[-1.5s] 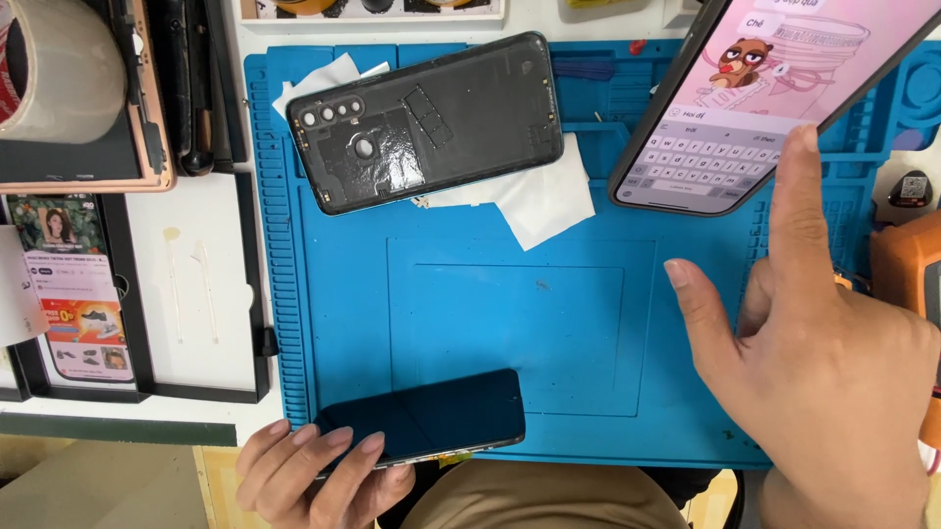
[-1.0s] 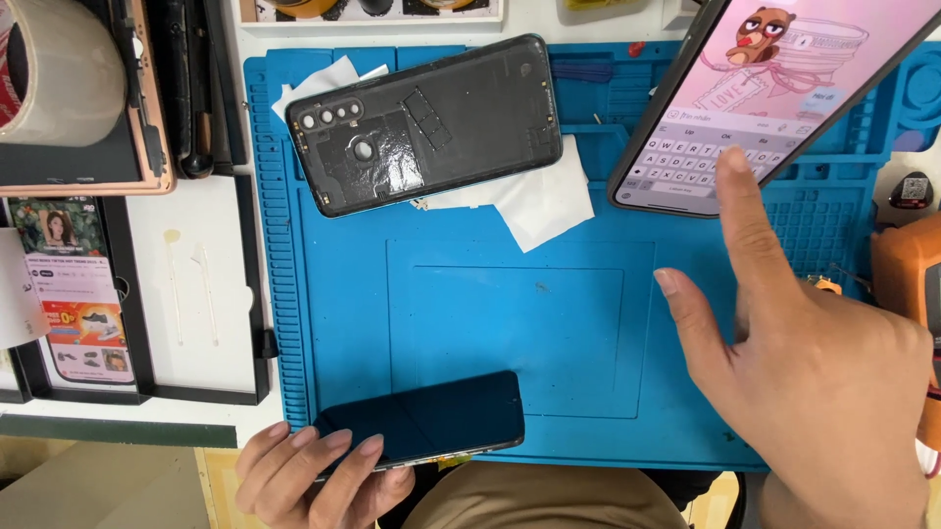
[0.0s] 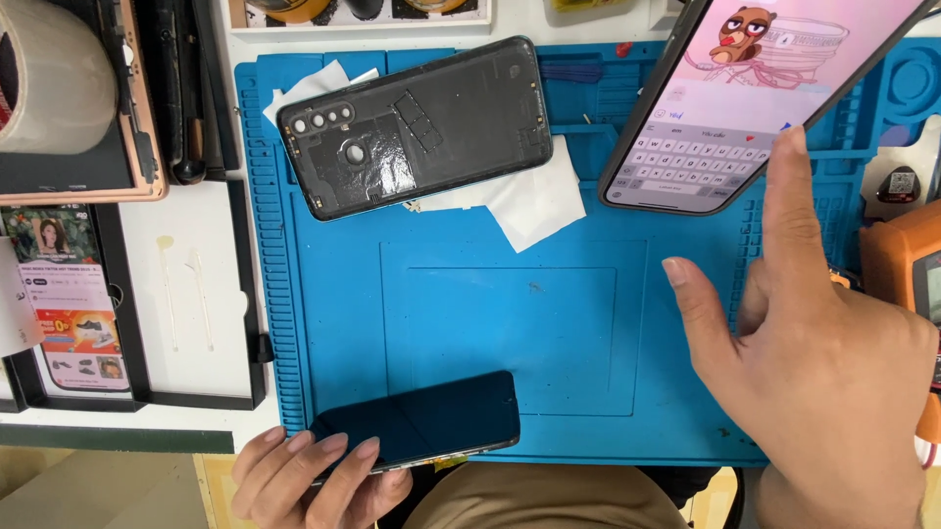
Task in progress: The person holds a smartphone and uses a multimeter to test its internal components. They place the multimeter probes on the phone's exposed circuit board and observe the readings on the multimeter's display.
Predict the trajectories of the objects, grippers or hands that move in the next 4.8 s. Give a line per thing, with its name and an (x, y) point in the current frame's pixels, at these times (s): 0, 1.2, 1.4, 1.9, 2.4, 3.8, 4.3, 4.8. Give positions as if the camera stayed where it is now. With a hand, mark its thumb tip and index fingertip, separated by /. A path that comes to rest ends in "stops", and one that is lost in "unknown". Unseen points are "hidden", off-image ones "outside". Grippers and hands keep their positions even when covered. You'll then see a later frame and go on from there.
black smartphone without back cover: (416, 423) (419, 422) (420, 422) (420, 422) (420, 419) (399, 432) (397, 449) (374, 450)
left hand: (399, 471)/(364, 445) (402, 470)/(369, 445) (401, 470)/(369, 443) (402, 469)/(369, 442) (402, 469)/(369, 443) (379, 471)/(358, 440) (382, 458)/(361, 437) (375, 479)/(354, 462)
right hand: (674, 264)/(785, 142) (658, 246)/(752, 126) (654, 243)/(745, 127) (679, 245)/(784, 132) (791, 197)/(915, 131) unknown

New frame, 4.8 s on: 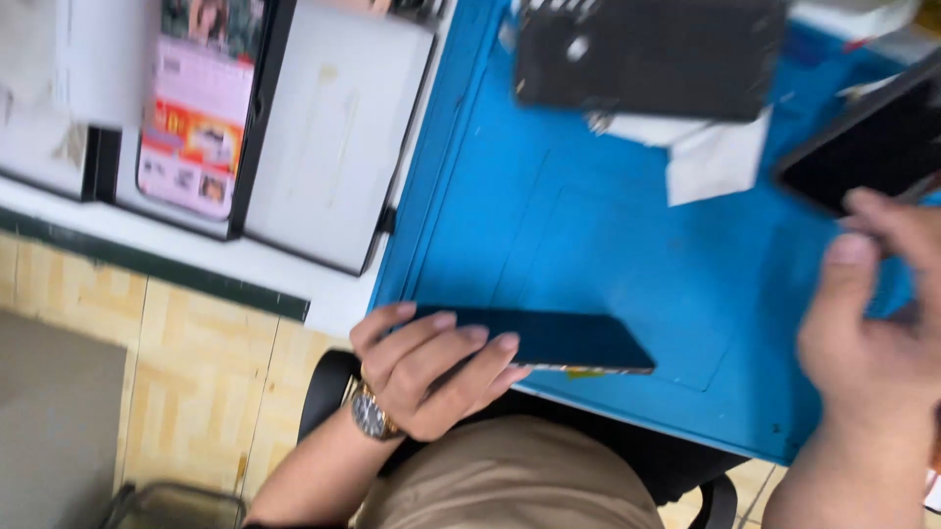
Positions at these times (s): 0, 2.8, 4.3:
black smartphone without back cover: (532, 339) (576, 341) (650, 293)
solvent dispenser bottle with metal flip lid: hidden (891, 159) (682, 233)
left hand: (523, 368)/(513, 345) (563, 363)/(544, 342) (614, 302)/(602, 276)
right hand: (854, 234)/(854, 204) (857, 238)/outside (857, 520)/(901, 435)

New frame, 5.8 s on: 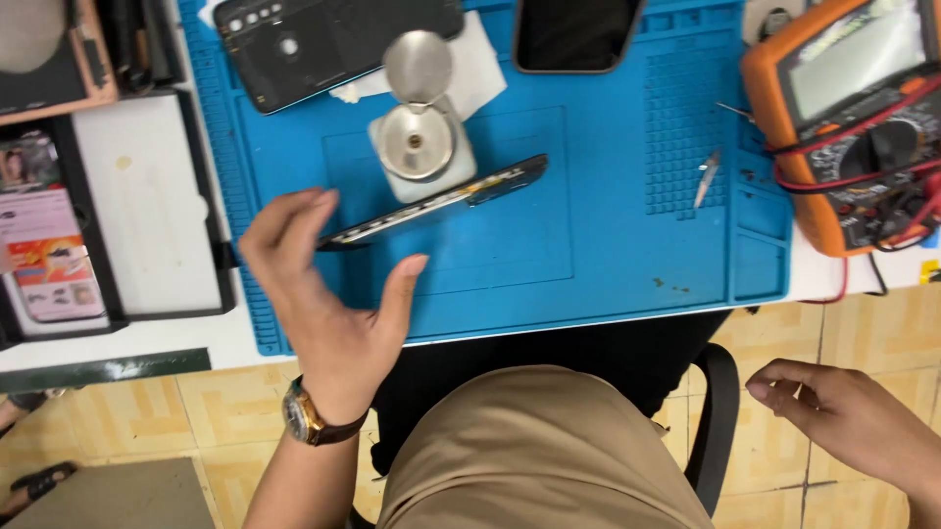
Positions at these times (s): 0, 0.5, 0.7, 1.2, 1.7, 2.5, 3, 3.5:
black smartphone without back cover: (434, 204) (434, 204) (434, 204) (438, 200) (429, 220) (432, 233) (449, 225) (449, 221)
orange digital multimeter: (853, 125) (853, 125) (853, 125) (853, 125) (821, 144) (840, 131) (859, 185) (874, 232)
left hand: (415, 258)/(331, 201) (440, 274)/(328, 239) (444, 280)/(342, 251) (464, 273)/(378, 226) (425, 257)/(392, 242) (364, 251)/(404, 245) (376, 245)/(412, 235) (371, 244)/(411, 233)
right hand: (756, 383)/(753, 397) outside outside (924, 159)/(930, 129) (852, 179)/(880, 135) (824, 177)/(888, 113) outside/(909, 187) (864, 224)/(878, 219)

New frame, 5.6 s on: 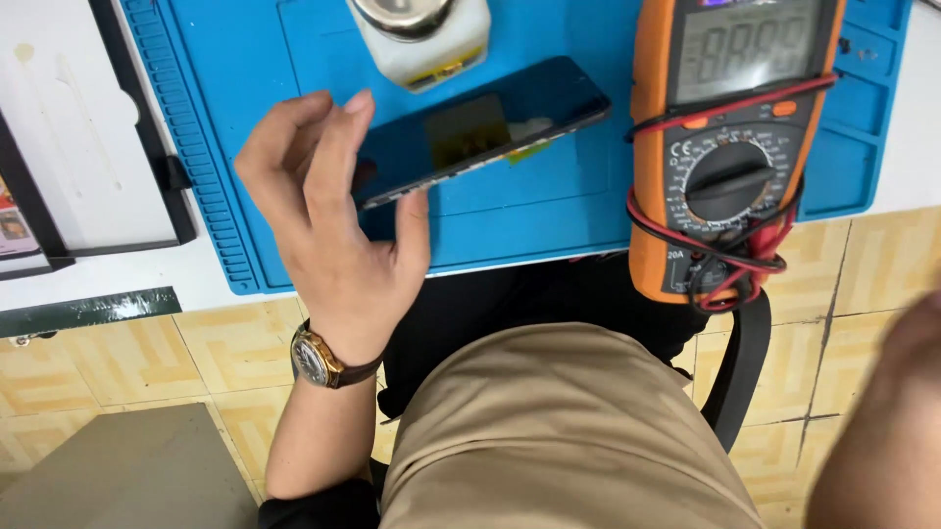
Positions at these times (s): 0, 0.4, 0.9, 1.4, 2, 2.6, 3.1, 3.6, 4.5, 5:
black smartphone without back cover: (473, 132) (448, 152) (449, 162) (462, 141) (464, 161) (459, 189) (450, 200) (451, 187) (454, 183) (448, 179)
red multimeter probe: hidden hidden (634, 205) (634, 205) (679, 346) (629, 309) (549, 285) (523, 292) stops
black multimeter probe: hidden hidden (632, 233) (632, 233) (674, 418) (630, 343) (559, 303) (538, 306) (526, 313) (531, 309)
left hand: (403, 167)/(365, 105) (385, 196)/(400, 177) (370, 227)/(359, 200) (387, 191)/(365, 187) (377, 212)/(366, 208) (367, 228)/(353, 221) (341, 248)/(339, 216) outside outside (307, 287)/(299, 117)
right hand: outside/(938, 209) (669, 251)/(728, 208) (668, 304)/(669, 302) (645, 295)/(650, 307) outside (489, 433)/(518, 266) (408, 332)/(426, 194) (410, 314)/(418, 197) (426, 311)/(410, 195) (425, 309)/(410, 184)

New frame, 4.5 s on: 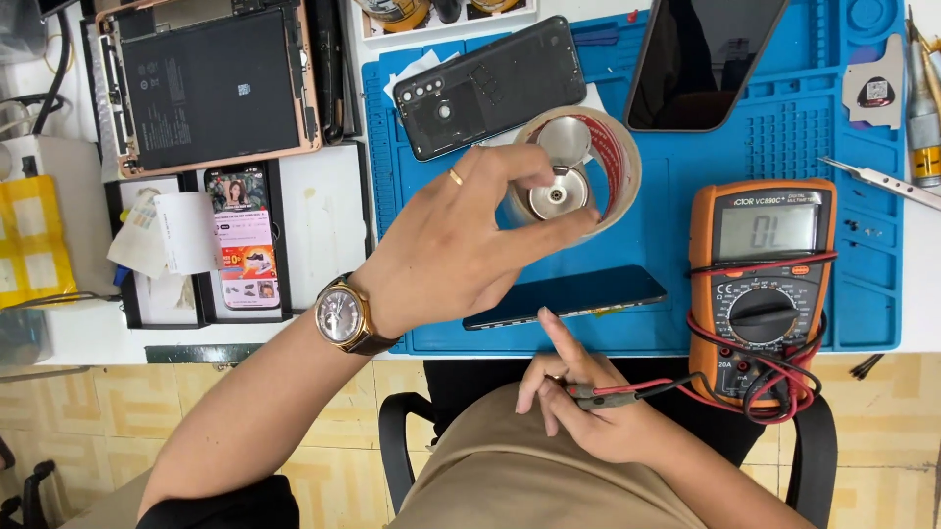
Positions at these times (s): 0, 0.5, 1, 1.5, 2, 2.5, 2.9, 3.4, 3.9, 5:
black smartphone without back cover: (566, 298) (561, 295) (575, 254) (566, 246) stops
roll of clear packing tape: (573, 173) (554, 193) stops
red multimeter probe: (600, 391) (601, 388) (611, 394) (623, 415) (676, 424) (669, 477) (674, 452) (558, 389) (577, 359) (584, 318)
black multimeter probe: (606, 401) (610, 399) (628, 401) (667, 416) (760, 512) outside outside (892, 519) outside (771, 276)
left hand: (529, 215)/(588, 212) (511, 357)/(512, 269) (506, 274)/(505, 253) (510, 287)/(501, 227) (597, 398)/(603, 386) (630, 443)/(659, 427) (760, 467)/(678, 436) (637, 427)/(649, 368) (605, 364)/(602, 331) (581, 308)/(589, 298)
right hand: (541, 385)/(544, 306) (540, 384)/(540, 297) (550, 383)/(552, 309) (559, 384)/(513, 364) (675, 473)/(664, 465) (660, 481)/(643, 470) outside/(718, 461) unknown

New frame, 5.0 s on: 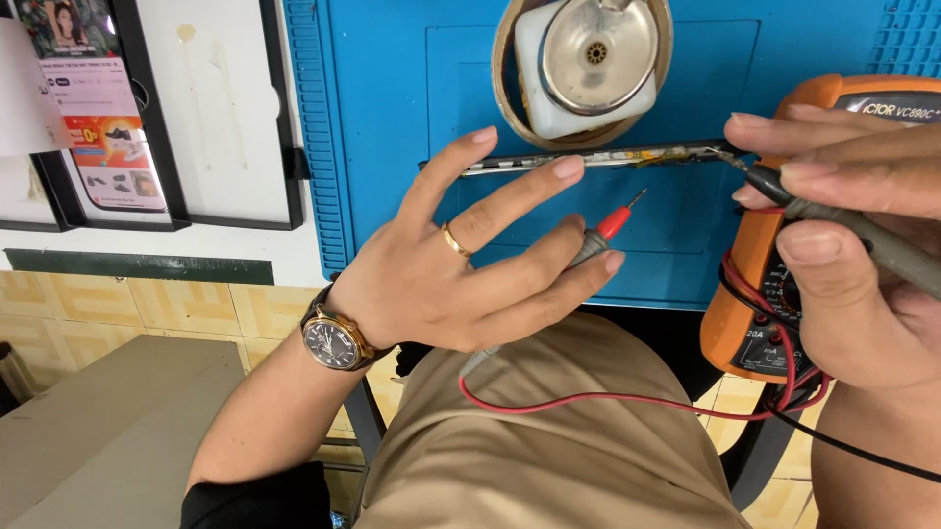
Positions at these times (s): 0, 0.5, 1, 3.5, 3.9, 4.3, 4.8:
black smartphone without back cover: (581, 157) (598, 162) (586, 163) (580, 172) (588, 169) (579, 175) (580, 179)
red multimeter probe: (581, 253) (580, 236) (580, 229) (567, 229) (584, 220) (578, 226) (568, 225)
black multimeter probe: (845, 223) hidden hidden (873, 435) (877, 350) (916, 360) (816, 338)
left hand: (595, 261)/(614, 251) (590, 241)/(585, 239) (584, 227)/(587, 234) (565, 240)/(577, 235) (582, 240)/(592, 233) (579, 242)/(593, 232) (549, 254)/(583, 231)

